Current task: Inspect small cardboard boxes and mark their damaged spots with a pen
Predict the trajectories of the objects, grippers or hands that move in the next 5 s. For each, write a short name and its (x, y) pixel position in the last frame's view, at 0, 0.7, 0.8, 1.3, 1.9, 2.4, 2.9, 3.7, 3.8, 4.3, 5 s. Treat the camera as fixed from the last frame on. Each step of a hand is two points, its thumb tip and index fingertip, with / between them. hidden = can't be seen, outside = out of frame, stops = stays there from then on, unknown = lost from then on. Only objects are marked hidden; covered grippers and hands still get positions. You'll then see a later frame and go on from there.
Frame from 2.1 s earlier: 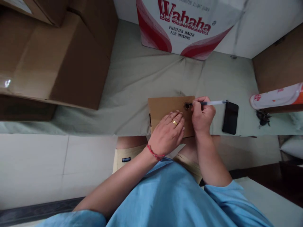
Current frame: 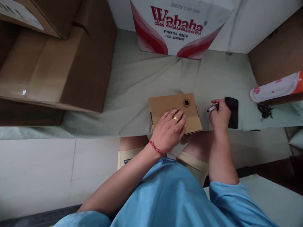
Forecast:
small flat brown cardboard box with printed text: (174, 114) (174, 114) (174, 114) (174, 114) (174, 114) (174, 114) (174, 114) (174, 114) (174, 114) (175, 117) (166, 123)
black and clear pen: (213, 108) (206, 105) stops
black smartphone: (232, 112) (231, 110) (231, 110) (228, 118) (205, 123) (194, 121) (221, 117) (248, 117) (248, 116) (255, 124) (255, 124)
left hand: (185, 124)/(187, 118) (185, 124)/(186, 118) (185, 124)/(186, 118) (185, 124)/(186, 118) (177, 120)/(180, 116) (171, 122)/(179, 115) (173, 121)/(178, 122) (174, 120)/(178, 122) (173, 121)/(178, 122) (151, 131)/(158, 132) (152, 146)/(138, 130)
right hand: (214, 105)/(211, 102) (220, 116)/(239, 115) (220, 116)/(237, 117) (219, 120)/(234, 121) (196, 128)/(210, 120) (182, 126)/(201, 116) (209, 118)/(224, 116) (241, 109)/(250, 111) (239, 110)/(248, 111) (198, 123)/(195, 117) (188, 141)/(185, 132)

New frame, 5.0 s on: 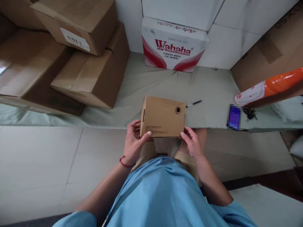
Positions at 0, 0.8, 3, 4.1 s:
small flat brown cardboard box with printed text: (163, 117) (146, 120) (162, 118) (244, 71)
left hand: (151, 131)/(140, 121) (133, 133)/(133, 133) (160, 142)/(162, 136) (160, 123)/(162, 121)

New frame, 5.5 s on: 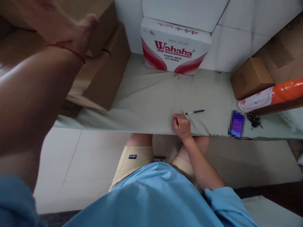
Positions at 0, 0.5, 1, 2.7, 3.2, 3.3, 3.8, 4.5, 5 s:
long taped cardboard box with white label: (92, 22) hidden hidden (162, 116) (160, 132) (159, 128) (150, 125) (167, 141) (174, 135)

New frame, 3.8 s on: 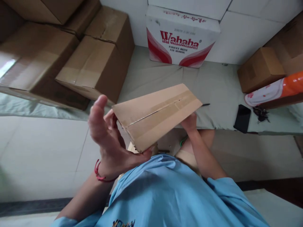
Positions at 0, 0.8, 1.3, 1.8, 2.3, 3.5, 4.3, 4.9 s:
black and clear pen: (205, 105) (205, 105) (205, 105) (205, 105) (205, 105) (215, 116) (211, 111) (207, 107)
long taped cardboard box with white label: (157, 117) (174, 131) (181, 127) (170, 126) (163, 115) (160, 114) stops
left hand: (157, 147)/(101, 102) (142, 150)/(122, 115) (151, 148)/(150, 122) (139, 130)/(142, 119) (137, 123)/(129, 111) (178, 123)/(183, 118) stops
right hand: (178, 111)/(178, 113) (212, 120)/(197, 118) (205, 140)/(203, 128) (195, 140)/(199, 121) (187, 125)/(187, 113) (219, 111)/(220, 116) (195, 108)/(195, 109) (193, 107)/(192, 110)

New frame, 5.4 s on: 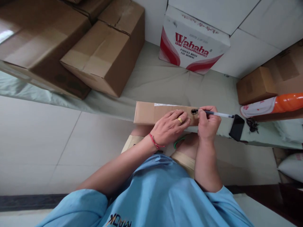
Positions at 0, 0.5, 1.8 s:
black and clear pen: (215, 113) (216, 113) (206, 115)
right hand: (201, 109)/(200, 111) (201, 109)/(200, 111) (222, 123)/(235, 119)

